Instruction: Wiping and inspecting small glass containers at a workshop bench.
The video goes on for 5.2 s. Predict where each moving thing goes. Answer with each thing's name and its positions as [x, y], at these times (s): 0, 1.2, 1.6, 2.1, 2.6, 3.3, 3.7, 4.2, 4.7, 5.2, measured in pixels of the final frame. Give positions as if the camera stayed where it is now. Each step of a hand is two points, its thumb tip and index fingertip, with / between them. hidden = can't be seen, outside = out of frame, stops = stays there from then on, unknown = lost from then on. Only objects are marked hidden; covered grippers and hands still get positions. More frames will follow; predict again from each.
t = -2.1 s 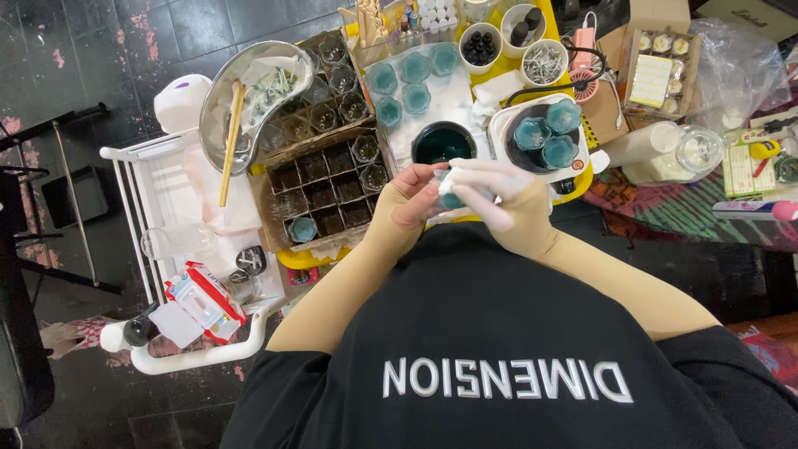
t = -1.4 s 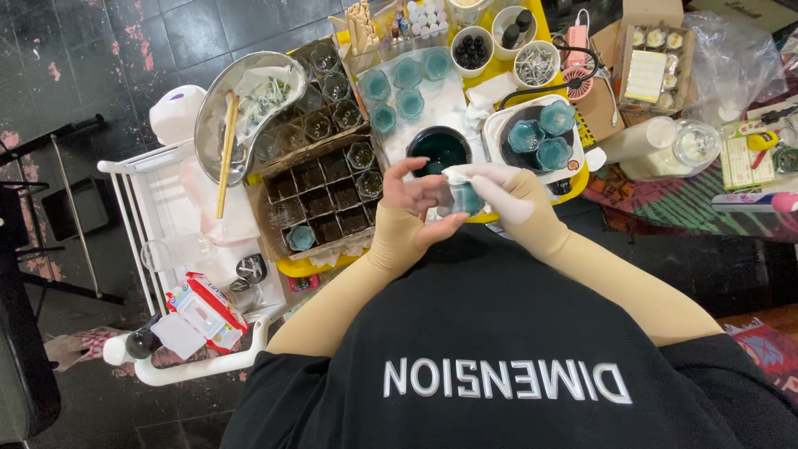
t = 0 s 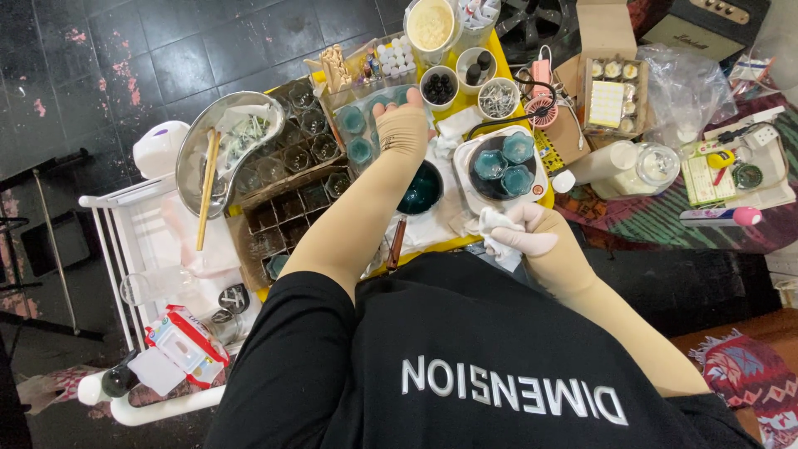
small hexagonal glass with teal wax: [278, 266] [280, 272] [277, 271] [283, 265] [384, 208] [392, 204] [377, 201] [370, 202] [382, 217] [398, 227]
crumpled white wipe: [501, 237] [417, 251] [425, 247] [434, 249] [425, 244] [428, 236] [431, 246] [444, 230] [440, 208] [401, 225]
left hand: [431, 136]/[415, 102] [294, 279]/[258, 270] [294, 279]/[261, 276] [262, 274]/[276, 255] [389, 227]/[372, 199] [398, 222]/[383, 197] [360, 195]/[375, 192] [350, 195]/[371, 191] [357, 212]/[385, 204] [379, 223]/[396, 213]
right hand: [496, 232]/[499, 232] [409, 246]/[405, 248] [418, 242]/[417, 248] [424, 245]/[420, 243] [426, 255]/[407, 199] [422, 245]/[419, 183] [437, 251]/[421, 202] [446, 247]/[431, 209] [435, 205]/[428, 209] [401, 230]/[381, 207]

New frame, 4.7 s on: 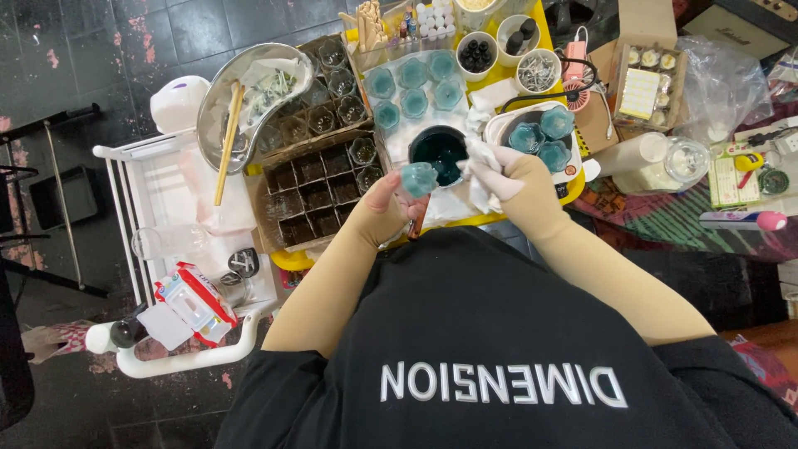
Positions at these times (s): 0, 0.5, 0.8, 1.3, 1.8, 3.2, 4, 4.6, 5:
small hexagonal glass with teal wax: [416, 181] [432, 193] [425, 201] [400, 191] [416, 192] [423, 186] [434, 198] [446, 209] [453, 216]
crumpled white wipe: [481, 171] [443, 183] [441, 200] [451, 189] [426, 166] [438, 172] [458, 170] [464, 172] [436, 192]
left hand: [395, 171]/[421, 167] [416, 185]/[431, 178] [407, 190]/[426, 183] [377, 182]/[410, 179] [401, 192]/[410, 174] [404, 178]/[424, 168] [430, 223]/[417, 161] [433, 229]/[440, 195] [436, 230]/[449, 211]
right hand: [477, 167]/[467, 172] [444, 187]/[423, 165] [442, 200]/[418, 180] [473, 193]/[445, 176] [445, 196]/[425, 160] [448, 190]/[439, 163] [472, 175]/[460, 161] [477, 165]/[458, 160] [451, 192]/[446, 199]

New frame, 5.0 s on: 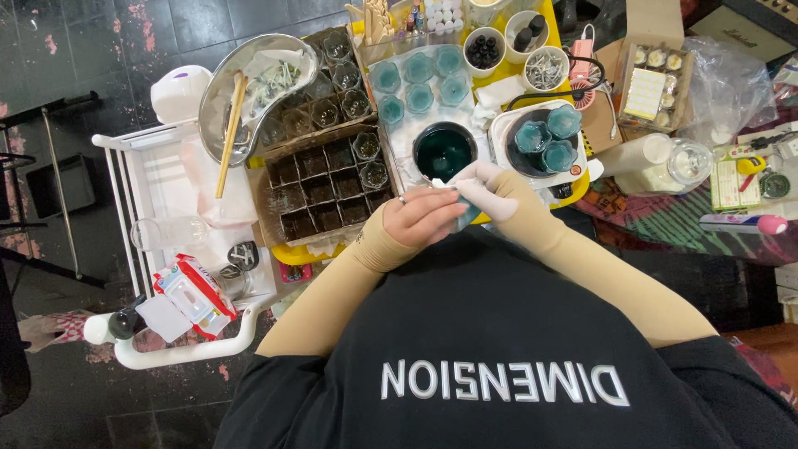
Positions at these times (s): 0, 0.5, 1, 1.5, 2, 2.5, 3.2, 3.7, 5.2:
small hexagonal glass with teal wax: [463, 210] [450, 199] [449, 204] [436, 195] [433, 199] [406, 178] [405, 143] [398, 140] [415, 147]
crumpled white wipe: [445, 186] [475, 161] [458, 175] [453, 200] [448, 198] [466, 189] [457, 202] [478, 203] [429, 236]
left hand: [445, 224]/[459, 205] [436, 214]/[451, 206] [451, 230]/[417, 168] [439, 216]/[408, 150] [444, 219]/[409, 149] [412, 200]/[374, 148] [410, 164]/[398, 107] [403, 172]/[389, 113] [341, 278]/[349, 269]
right hand: [461, 186]/[455, 193] [491, 160]/[467, 152] [475, 198]/[457, 176] [473, 226]/[456, 211] [461, 222]/[445, 204] [459, 197]/[474, 211] [433, 209]/[453, 196] [480, 200]/[473, 200] [434, 224]/[413, 204]

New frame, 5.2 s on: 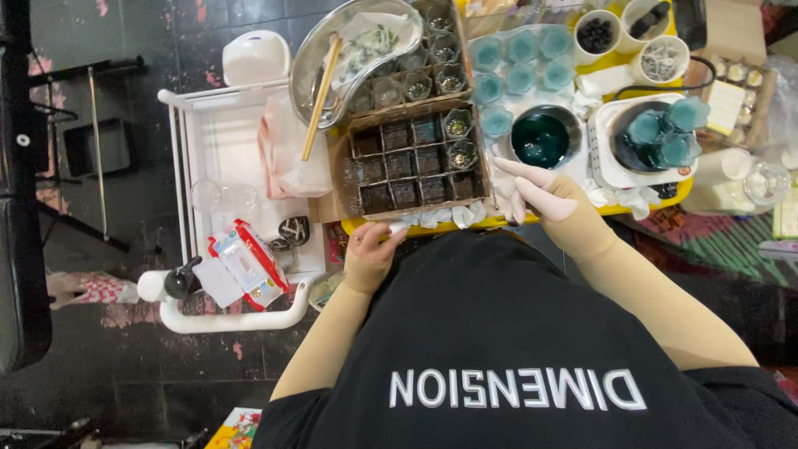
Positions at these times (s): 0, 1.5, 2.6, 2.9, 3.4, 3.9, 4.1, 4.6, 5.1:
left hand: [391, 241]/[403, 232] [568, 187]/[575, 182] [484, 176]/[479, 169] [456, 196]/[452, 189] [434, 206]/[429, 199] [435, 205]/[431, 196] [440, 201]/[437, 194] [471, 190]/[469, 184] [542, 199]/[525, 189]
right hand: [519, 183]/[494, 163] [547, 212]/[563, 154] [532, 182]/[536, 178] [500, 194]/[500, 186] [502, 197]/[503, 192] [489, 194]/[480, 195] [494, 190]/[475, 194] [518, 149]/[509, 148] [749, 83]/[736, 87]

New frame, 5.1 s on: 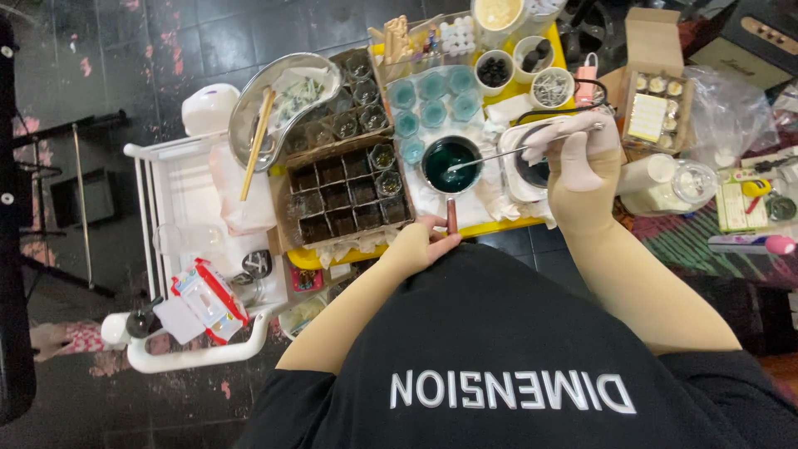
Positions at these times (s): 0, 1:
long thin metal spoon: [517, 150] [658, 156]
left hand: [454, 234]/[444, 224] [437, 209]/[424, 187]
right hand: [573, 131]/[563, 135] [734, 163]/[708, 164]

